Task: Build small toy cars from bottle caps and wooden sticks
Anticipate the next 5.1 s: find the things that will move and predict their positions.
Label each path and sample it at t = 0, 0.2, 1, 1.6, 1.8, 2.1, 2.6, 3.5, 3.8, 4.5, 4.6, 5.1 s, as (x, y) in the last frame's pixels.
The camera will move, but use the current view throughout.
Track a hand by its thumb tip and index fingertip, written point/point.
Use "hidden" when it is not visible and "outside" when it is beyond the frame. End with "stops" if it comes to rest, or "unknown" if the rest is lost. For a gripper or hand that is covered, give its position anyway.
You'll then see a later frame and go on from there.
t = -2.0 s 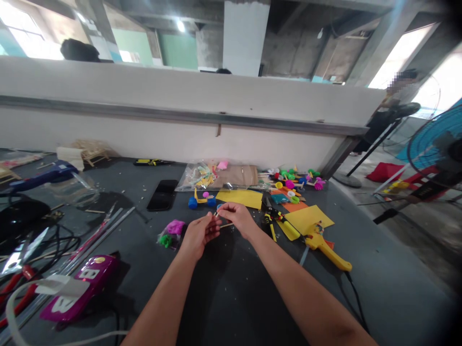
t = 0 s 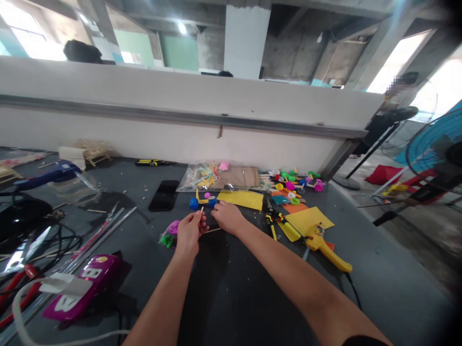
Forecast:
left hand: (204, 210)/(204, 214) (206, 211)/(207, 214) (219, 217)/(220, 218) (219, 215)/(219, 217) (217, 215)/(217, 217) (215, 214)/(216, 218) (214, 210)/(216, 223) (219, 214)/(219, 221) (223, 217)/(222, 225) (223, 221)/(222, 222) (224, 225)/(225, 222) (215, 220)/(219, 215)
right hand: (216, 216)/(214, 219) (217, 213)/(216, 213) (220, 210)/(220, 211) (219, 212)/(217, 210) (225, 206)/(224, 207) (225, 204)/(222, 204) (219, 212)/(215, 210) (256, 216)/(252, 211) (257, 217)/(256, 214) (251, 212)/(248, 215) (240, 214)/(237, 215) (264, 209)/(260, 209)

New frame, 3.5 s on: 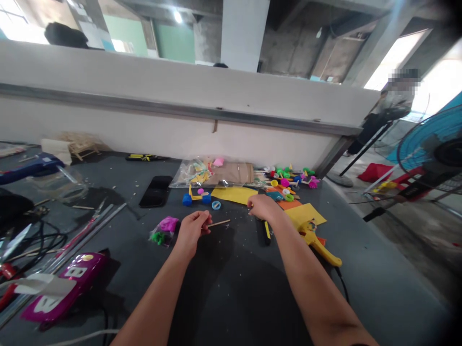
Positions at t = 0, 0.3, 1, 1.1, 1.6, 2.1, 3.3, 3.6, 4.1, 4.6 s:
left hand: (211, 211)/(211, 218) (215, 214)/(214, 222) (215, 218)/(215, 219) (217, 222)/(217, 219) (207, 217)/(211, 212) (205, 215)/(209, 211) (206, 216)/(209, 211) (206, 216)/(208, 211) (204, 215)/(210, 211) (200, 214)/(209, 208)
right hand: (249, 213)/(245, 208) (251, 214)/(249, 210) (244, 209)/(242, 211) (233, 211)/(230, 212) (257, 205)/(254, 205) (254, 207)/(254, 204) (235, 208)/(235, 210) (234, 211)/(233, 211) (222, 211)/(221, 211) (214, 216)/(211, 218)

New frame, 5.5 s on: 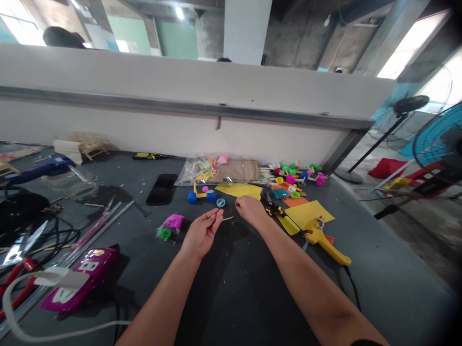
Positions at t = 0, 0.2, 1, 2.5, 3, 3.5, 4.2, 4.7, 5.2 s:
left hand: (214, 217)/(214, 207) (214, 216)/(215, 209) (212, 214)/(216, 204) (264, 206)/(273, 179) (228, 198)/(233, 200) (237, 210)/(241, 216) (238, 213)/(242, 220) (238, 213)/(242, 220) (235, 213)/(240, 210)
right hand: (238, 207)/(237, 208) (238, 207)/(237, 208) (215, 220)/(216, 217) unknown

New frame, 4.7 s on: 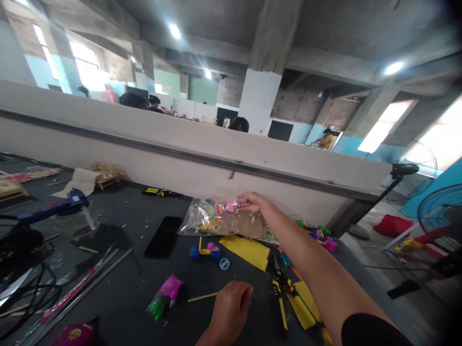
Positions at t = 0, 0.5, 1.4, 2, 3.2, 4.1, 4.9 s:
yellow hot glue gun: hidden hidden (337, 332) (380, 336) outside (361, 325) hidden
yellow paper sheet: (307, 298) (307, 298) (307, 298) (307, 298) (343, 297) (398, 322) (381, 326)
left hand: (248, 288)/(252, 298) (244, 287)/(250, 282) (253, 291)/(250, 300) (269, 301)/(269, 296) (322, 305)/(315, 292) (337, 307)/(341, 310) (257, 293)/(263, 283)

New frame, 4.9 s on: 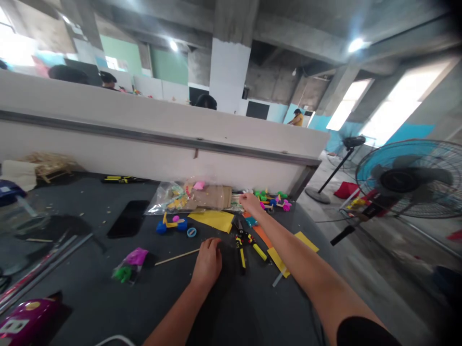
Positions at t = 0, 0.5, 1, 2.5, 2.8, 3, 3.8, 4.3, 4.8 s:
brown cardboard sheet: (212, 198) (213, 191) (227, 189) (272, 220) (259, 235) (254, 238) (247, 240) (246, 243) (252, 233)
left hand: (216, 250)/(222, 242) (212, 250)/(220, 240) (212, 248)/(216, 235) (241, 231)/(237, 215) (239, 237)/(229, 215) (248, 241)/(239, 217) (273, 256)/(269, 226) (259, 240)/(246, 212) (273, 271)/(265, 237)
right hand: (238, 199)/(238, 199) (229, 188)/(230, 189) (248, 184)/(248, 186) (322, 239)/(322, 241) unknown

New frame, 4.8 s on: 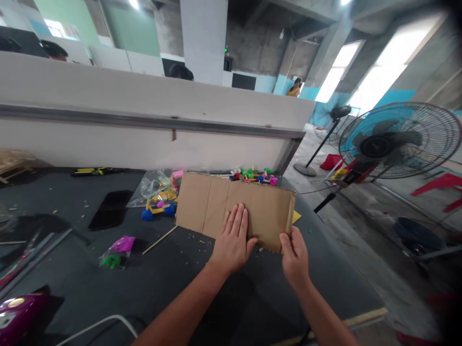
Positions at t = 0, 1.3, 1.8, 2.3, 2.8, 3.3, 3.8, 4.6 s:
brown cardboard sheet: (235, 210) (238, 207) (233, 199) (209, 208) (171, 192) (115, 200) (139, 203) (163, 206)
yellow and black snips: (232, 223) (232, 223) (232, 223) (232, 223) (232, 223) (232, 223) (240, 239) (216, 243)
left hand: (255, 240)/(247, 211) (248, 255)/(249, 230) (219, 236)/(218, 227) (216, 234)/(212, 227) (194, 212)/(194, 212) (161, 207)/(160, 207) (173, 211)/(172, 213) (191, 213)/(189, 216)
right hand: (283, 234)/(280, 235) (283, 233)/(280, 233) (284, 227)/(279, 223) (255, 227)/(263, 221) (249, 198)/(249, 196) (226, 239)/(242, 215) (245, 256)/(238, 244) (217, 267)/(214, 256)

